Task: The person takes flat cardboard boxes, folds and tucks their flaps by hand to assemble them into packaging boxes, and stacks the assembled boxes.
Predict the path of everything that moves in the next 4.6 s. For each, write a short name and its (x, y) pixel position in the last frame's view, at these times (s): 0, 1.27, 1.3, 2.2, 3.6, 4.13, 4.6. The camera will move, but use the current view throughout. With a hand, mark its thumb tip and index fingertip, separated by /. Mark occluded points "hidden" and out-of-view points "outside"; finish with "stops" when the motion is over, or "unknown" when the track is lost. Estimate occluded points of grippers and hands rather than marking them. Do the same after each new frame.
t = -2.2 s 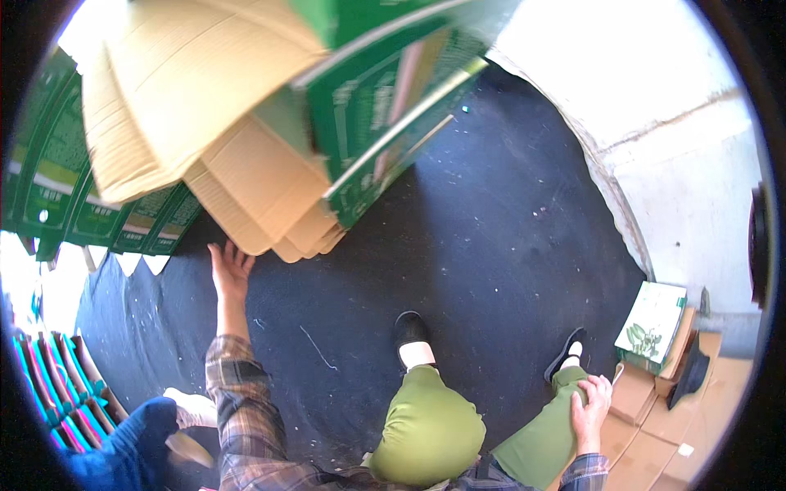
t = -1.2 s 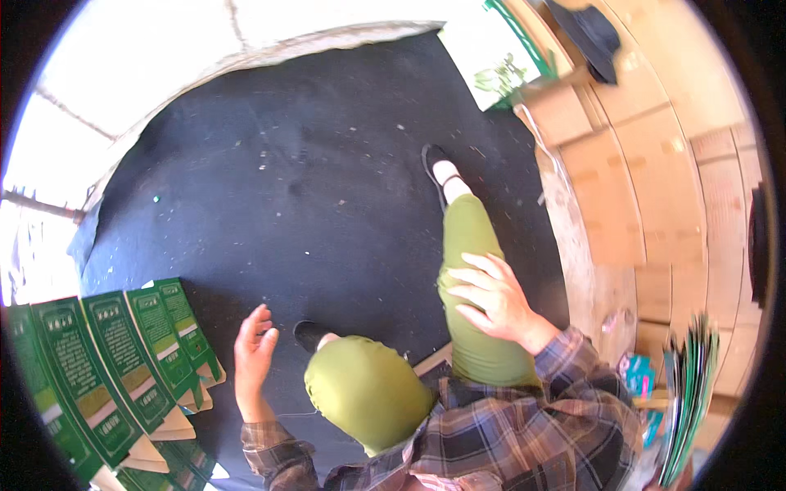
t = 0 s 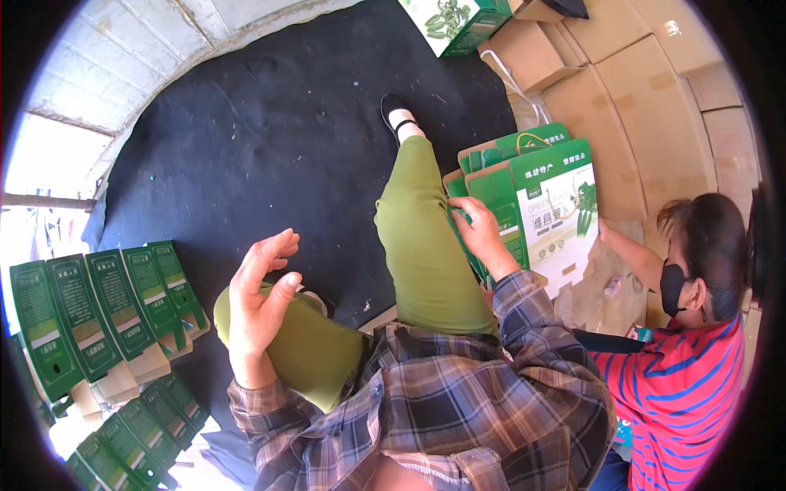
green and white cardboard box: (543, 218) (543, 218) (543, 218) (543, 218) (547, 253) stops
left hand: (303, 273)/(290, 229) (315, 252)/(311, 224) (315, 253)/(311, 224) (335, 247)/(331, 219) (298, 238)/(294, 215) (290, 241)/(286, 220) (292, 246)/(286, 224)
right hand: (454, 210)/(451, 199) (486, 146)/(493, 143) (482, 148)/(489, 147) (480, 171)/(486, 162) (521, 298)/(509, 302) (520, 296)/(509, 298) (523, 294)/(516, 294)

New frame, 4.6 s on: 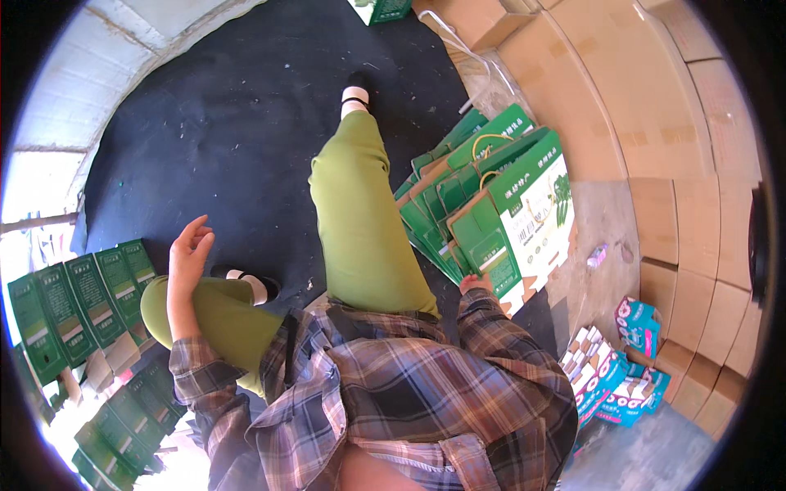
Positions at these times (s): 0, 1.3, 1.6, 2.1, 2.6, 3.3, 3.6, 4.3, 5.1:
green and white cardboard box: (518, 221) (456, 105) (256, 46) (149, 204) (181, 191) (185, 194) (177, 195) (165, 195) (170, 200)
left hand: (208, 233)/(205, 214) (205, 224)/(199, 203) (164, 230)/(157, 212) (90, 255)/(95, 238) (130, 229)/(137, 220) (159, 238)/(147, 218) (167, 242)/(155, 220) (129, 243)/(131, 231) (170, 229)/(149, 203)
right hand: (489, 269)/(481, 269) (511, 171)/(503, 156) (386, 95)/(388, 68) (315, 130)/(303, 117) (319, 81)/(325, 58) (299, 77)/(332, 51) (276, 110)/(320, 45) (306, 115)/(303, 78) (319, 114)/(314, 107)

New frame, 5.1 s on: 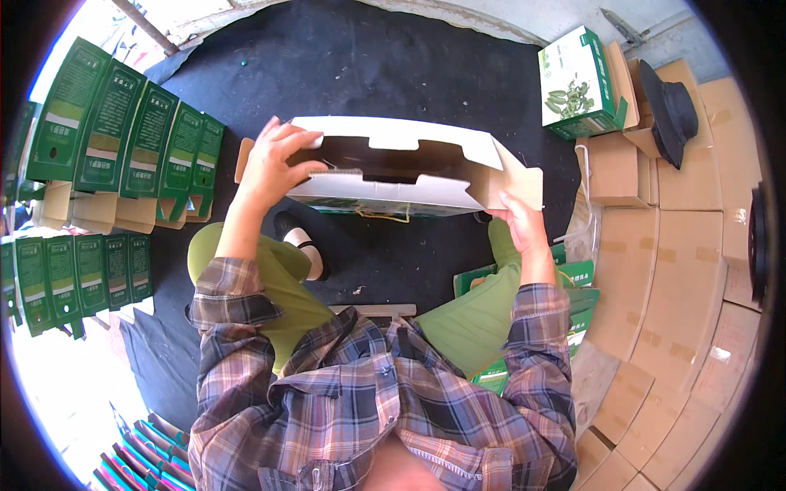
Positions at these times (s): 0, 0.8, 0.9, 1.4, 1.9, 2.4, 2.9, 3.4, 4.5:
green and white cardboard box: (395, 166) (385, 164) (383, 163) (386, 165) (386, 165) (385, 173) (380, 197) (383, 187) (378, 176)
left hand: (317, 165)/(318, 125) (325, 185)/(317, 138) (297, 159)/(286, 123) (325, 181)/(313, 142) (339, 192)/(343, 158) (350, 215)/(353, 174) (293, 142)/(279, 121) (289, 170)/(288, 156) (300, 177)/(292, 161)
right hand: (503, 189)/(498, 177) (470, 185)/(476, 156) (469, 186)/(476, 155) (474, 175)/(475, 153) (444, 201)/(447, 160) (444, 218)/(443, 184) (491, 166)/(490, 162) (487, 167)/(475, 172) (461, 187)/(465, 169)

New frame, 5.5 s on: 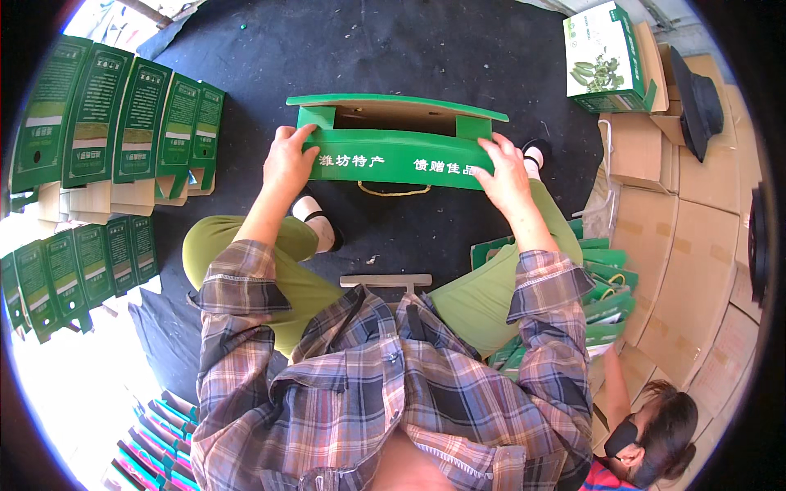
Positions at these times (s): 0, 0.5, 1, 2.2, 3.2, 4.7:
green and white cardboard box: (395, 145) (396, 143) (395, 144) (394, 145) (391, 134) (144, 294)
left hand: (315, 148)/(312, 124) (330, 177)/(338, 128) (326, 175)/(334, 132) (325, 176)/(334, 135) (352, 166)/(361, 135) (185, 357)/(182, 336)
right hand: (476, 169)/(485, 137) (470, 187)/(471, 140) (469, 185)/(466, 142) (475, 186)/(474, 145) (473, 183)/(476, 132) (504, 114)/(504, 106)

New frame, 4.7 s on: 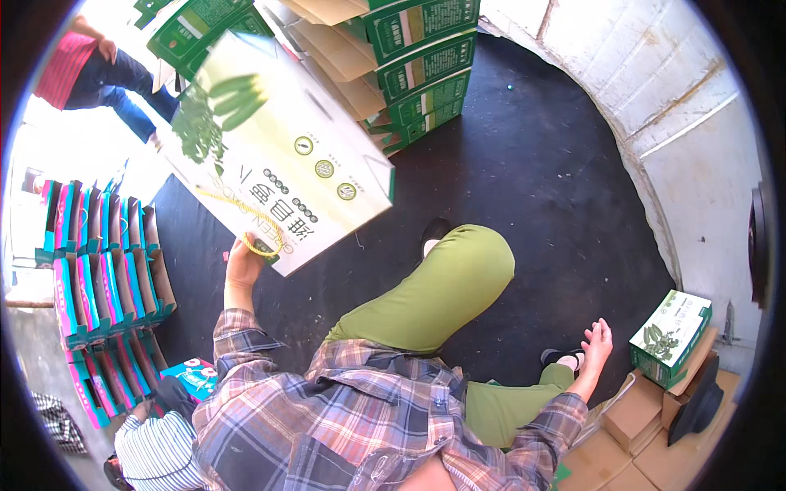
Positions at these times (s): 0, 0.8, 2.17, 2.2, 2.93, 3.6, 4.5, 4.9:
green and white cardboard box: (280, 153) (314, 177) (302, 148) (303, 149) (312, 152) hidden (316, 151) (316, 151)
left hand: (251, 231)/(262, 215) (292, 207)/(299, 212) (311, 200)/(312, 173) (310, 200)/(312, 173) (337, 194)/(341, 176) (542, 204)/(560, 201) (522, 261)/(537, 263) (522, 266)/(536, 266)
right hand: (598, 320)/(600, 315) (606, 343)/(610, 338) (597, 401)/(602, 397) (595, 402)/(599, 399) (528, 418)/(531, 415) (502, 481)/(505, 479) (401, 473)/(398, 464) (399, 475)/(392, 466)

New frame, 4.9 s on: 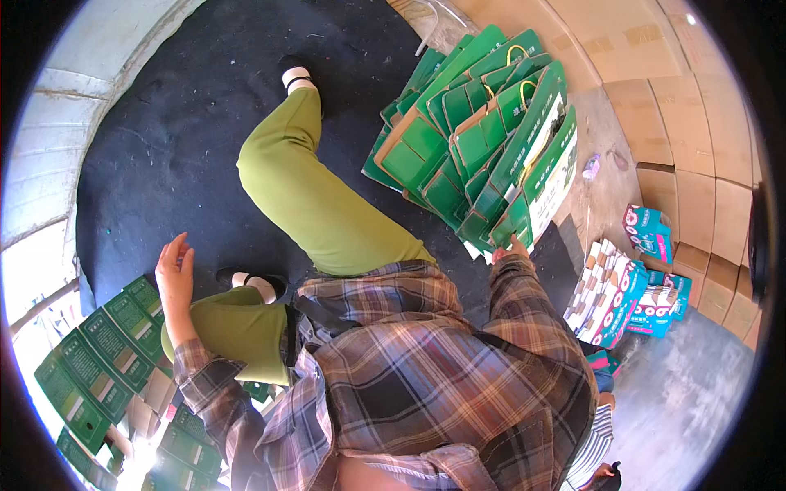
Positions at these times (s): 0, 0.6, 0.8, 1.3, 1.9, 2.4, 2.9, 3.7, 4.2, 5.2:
green and white cardboard box: (544, 190) (554, 179) (556, 152) outside (55, 274) (114, 250) (138, 232) (137, 237) (132, 243) (127, 265)
left hand: (189, 248)/(184, 231) (188, 249)/(183, 232) (188, 252)/(182, 234) (171, 253)/(161, 236) (102, 316)/(105, 308) (107, 311)/(107, 298) (135, 293)/(126, 277) (145, 282)/(140, 273) (123, 315)/(109, 314) (175, 283)/(148, 265)
right hand: (515, 232)/(504, 240) (540, 230)/(534, 229) (573, 198)/(567, 197) (492, 92)/(487, 64) (213, 100)/(207, 103) (227, 69)/(222, 53) (209, 75)/(227, 40) (228, 95)/(212, 51) (220, 114)/(203, 88) (214, 132)/(198, 99)

